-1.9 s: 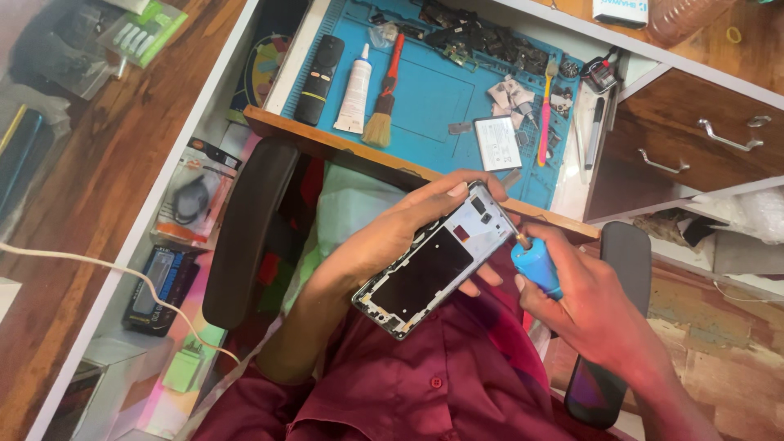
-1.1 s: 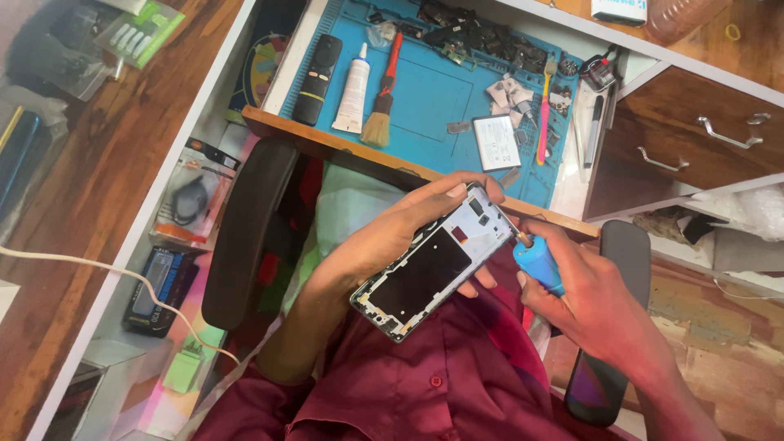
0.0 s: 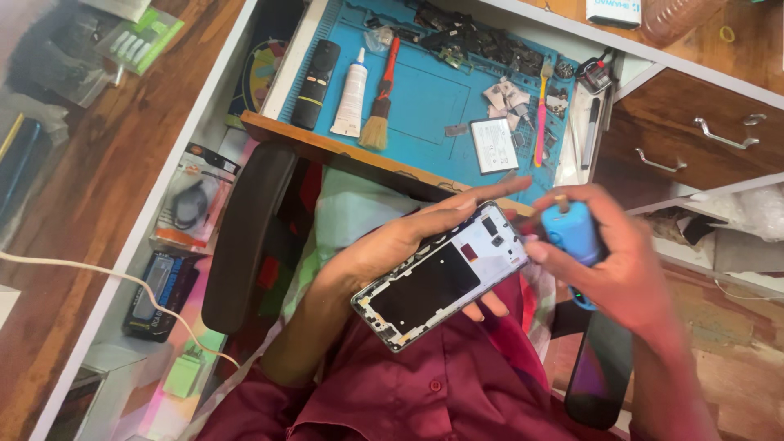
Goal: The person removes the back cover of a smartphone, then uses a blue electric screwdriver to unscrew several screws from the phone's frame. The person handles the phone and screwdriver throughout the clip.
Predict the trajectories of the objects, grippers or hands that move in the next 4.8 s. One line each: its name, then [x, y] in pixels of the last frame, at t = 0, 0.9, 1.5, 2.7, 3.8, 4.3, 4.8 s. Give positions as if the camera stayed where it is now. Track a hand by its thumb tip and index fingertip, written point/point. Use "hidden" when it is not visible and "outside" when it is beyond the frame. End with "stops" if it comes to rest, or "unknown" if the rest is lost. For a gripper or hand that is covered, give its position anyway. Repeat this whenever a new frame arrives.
disassembled smartphone frame: [440, 276] [392, 180] [388, 176] [372, 190] [378, 188] [388, 190] [399, 216]
blue electric screwdriver: [573, 245] [505, 288] [513, 323] [521, 317] [502, 301] [494, 294] [496, 289]
left hand: [465, 198]/[515, 183] [338, 154]/[398, 122] [323, 127]/[405, 99] [419, 184]/[405, 167] [426, 182]/[411, 156] [466, 205]/[424, 169] [470, 210]/[460, 153]
right hand: [534, 249]/[545, 210] [475, 278]/[479, 238] [496, 346]/[466, 285] [497, 320]/[483, 257] [483, 304]/[473, 254] [473, 295]/[468, 244] [477, 287]/[478, 233]

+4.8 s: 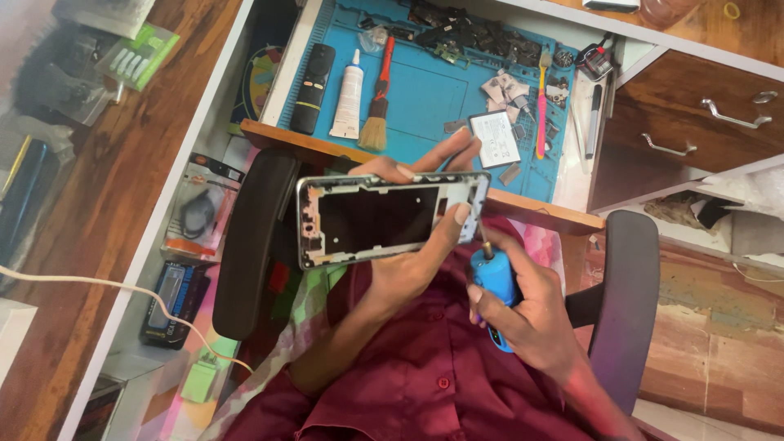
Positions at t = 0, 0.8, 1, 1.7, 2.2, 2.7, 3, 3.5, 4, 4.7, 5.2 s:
disassembled smartphone frame: [392, 219] [409, 209] [411, 211] [413, 206] [407, 182] [409, 186] [410, 185] [419, 193] [416, 187] [419, 185] [424, 183]
left hand: [463, 211]/[449, 155] [456, 195]/[427, 170] [456, 195]/[428, 171] [462, 195]/[436, 168] [414, 156]/[448, 168] [419, 157]/[445, 175] [421, 157]/[447, 175] [431, 165]/[453, 182] [429, 161]/[454, 178] [429, 161]/[456, 176] [431, 160]/[462, 173]
right hand: [475, 287]/[476, 233] [467, 278]/[469, 232] [466, 273]/[468, 227] [468, 275]/[471, 231] [501, 309]/[488, 249] [489, 301]/[485, 250] [488, 295]/[480, 248] [482, 289]/[479, 246] [478, 291]/[476, 252] stops

